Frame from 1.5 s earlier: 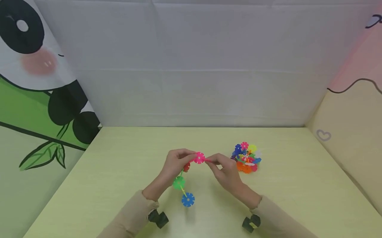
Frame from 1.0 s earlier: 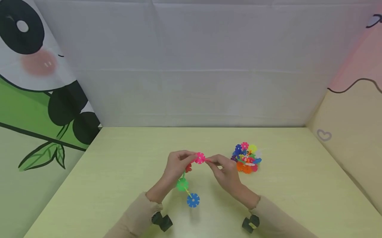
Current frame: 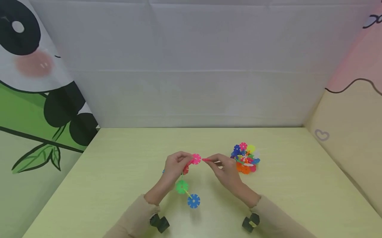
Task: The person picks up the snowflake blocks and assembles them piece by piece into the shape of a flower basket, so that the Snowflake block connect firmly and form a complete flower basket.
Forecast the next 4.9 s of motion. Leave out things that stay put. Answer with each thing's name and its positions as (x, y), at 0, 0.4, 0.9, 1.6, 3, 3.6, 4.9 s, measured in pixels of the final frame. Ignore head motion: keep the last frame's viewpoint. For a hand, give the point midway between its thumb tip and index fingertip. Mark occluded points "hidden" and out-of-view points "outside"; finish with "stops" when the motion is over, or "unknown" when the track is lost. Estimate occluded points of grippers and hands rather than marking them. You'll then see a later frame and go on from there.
chain of colorful snowflake blocks (basket handle): (184, 177) (184, 178) (185, 178) (182, 177) (184, 179) (168, 175) (140, 173)
pink snowflake block: (207, 160) (206, 160) (207, 160) (207, 160) (206, 161) (190, 161) (162, 158)
left hand: (188, 157) (189, 157) (191, 157) (188, 156) (189, 158) (174, 157) (146, 155)
right hand: (200, 161) (200, 161) (199, 162) (201, 162) (198, 163) (195, 161) (161, 172)

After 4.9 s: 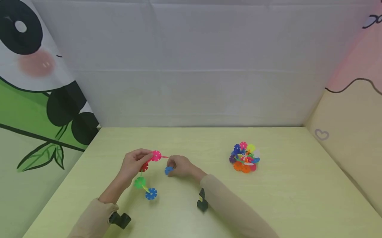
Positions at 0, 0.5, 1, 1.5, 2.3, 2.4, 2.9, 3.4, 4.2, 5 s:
chain of colorful snowflake blocks (basket handle): (143, 172) (154, 169) (169, 167) (179, 168) (185, 163) (187, 153) (192, 150) (200, 147) (193, 145) (189, 145)
pink snowflake block: (164, 157) (177, 156) (190, 155) (200, 158) (204, 155) (207, 151) (212, 158) (217, 157) (208, 155) (203, 155)
blue snowflake block: (169, 171) (184, 167) (205, 159) (208, 159) (210, 156) (213, 155) (215, 165) (219, 164) (209, 161) (204, 161)
left hand: (148, 154) (160, 152) (175, 151) (185, 153) (186, 152) (185, 153) (182, 156) (183, 155) (175, 152) (171, 152)
right hand: (163, 171) (178, 167) (199, 159) (202, 159) (205, 156) (208, 154) (203, 151) (208, 153) (245, 144) (240, 152)

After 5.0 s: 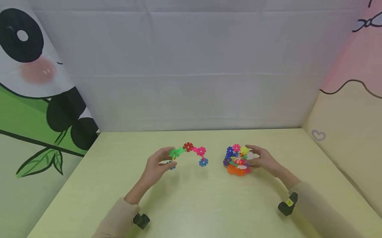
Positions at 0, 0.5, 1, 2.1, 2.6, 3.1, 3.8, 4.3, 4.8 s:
chain of colorful snowflake blocks (basket handle): (188, 147) (190, 137) (202, 139) (205, 145) (206, 148) (207, 149) (206, 148) (205, 155) (206, 154)
multicolored snowflake block basket body: (238, 161) (207, 171) stops
pink snowflake block: (202, 157) (206, 145) (217, 149) (221, 153) (222, 156) (223, 155) (222, 154) (219, 161) (221, 161)
blue snowflake block: (204, 162) (208, 151) (218, 154) (222, 158) (224, 160) (225, 160) (223, 157) (221, 165) (222, 165)
left hand: (171, 155) (173, 146) (184, 147) (183, 164) (183, 165) (185, 167) (186, 167) (183, 172) (185, 172)
right hand: (239, 154) (210, 161) (213, 152) (218, 158) (220, 159) (221, 159) (220, 156) (217, 164) (218, 165)

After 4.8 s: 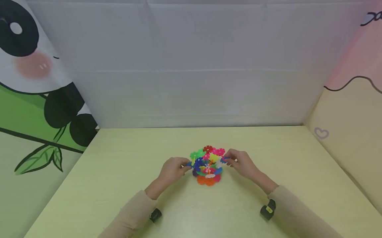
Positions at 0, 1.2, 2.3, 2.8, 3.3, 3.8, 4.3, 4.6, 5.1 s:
chain of colorful snowflake blocks (basket handle): (208, 149) (209, 146) (210, 147) (211, 148) (210, 145) stops
multicolored snowflake block basket body: (208, 171) (208, 171) (206, 167) (206, 166) (205, 165) (206, 163) stops
pink snowflake block: (223, 156) (223, 153) (224, 153) (225, 152) (223, 149) (220, 145) stops
blue snowflake block: (224, 160) (225, 157) (227, 156) (227, 155) (225, 153) (221, 148) stops
right hand: (219, 160) (220, 157) (193, 169) (192, 167) (194, 168) (197, 166) stops

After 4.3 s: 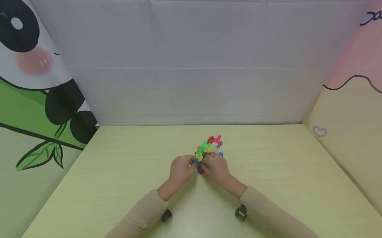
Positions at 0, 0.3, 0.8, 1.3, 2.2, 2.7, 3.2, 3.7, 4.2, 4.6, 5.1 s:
chain of colorful snowflake blocks (basket handle): (209, 141) (209, 141) (210, 141) (209, 137) (208, 138) (209, 138) (214, 138) (215, 134) (210, 129) (208, 130) (209, 135)
multicolored snowflake block basket body: (205, 160) (205, 160) (206, 159) (211, 158) (208, 158) (208, 158) (213, 157) (213, 155) (209, 152) stops
pink snowflake block: (218, 143) (218, 143) (219, 143) (220, 138) (222, 143) (223, 143) (225, 140) (226, 137) (219, 134) (217, 134) (220, 136)
blue snowflake block: (219, 146) (219, 146) (219, 146) (222, 139) (223, 147) (225, 146) (227, 143) (228, 139) (219, 137) (217, 137) (221, 139)
left hand: (190, 163) (190, 165) (191, 165) (192, 159) (186, 152) (187, 154) (193, 158) (197, 157) (195, 151) (194, 152) (192, 157)
right hand: (197, 164) (196, 165) (197, 164) (207, 151) (219, 145) (223, 143) (205, 160) (204, 160) (203, 154) (201, 154) (198, 159)

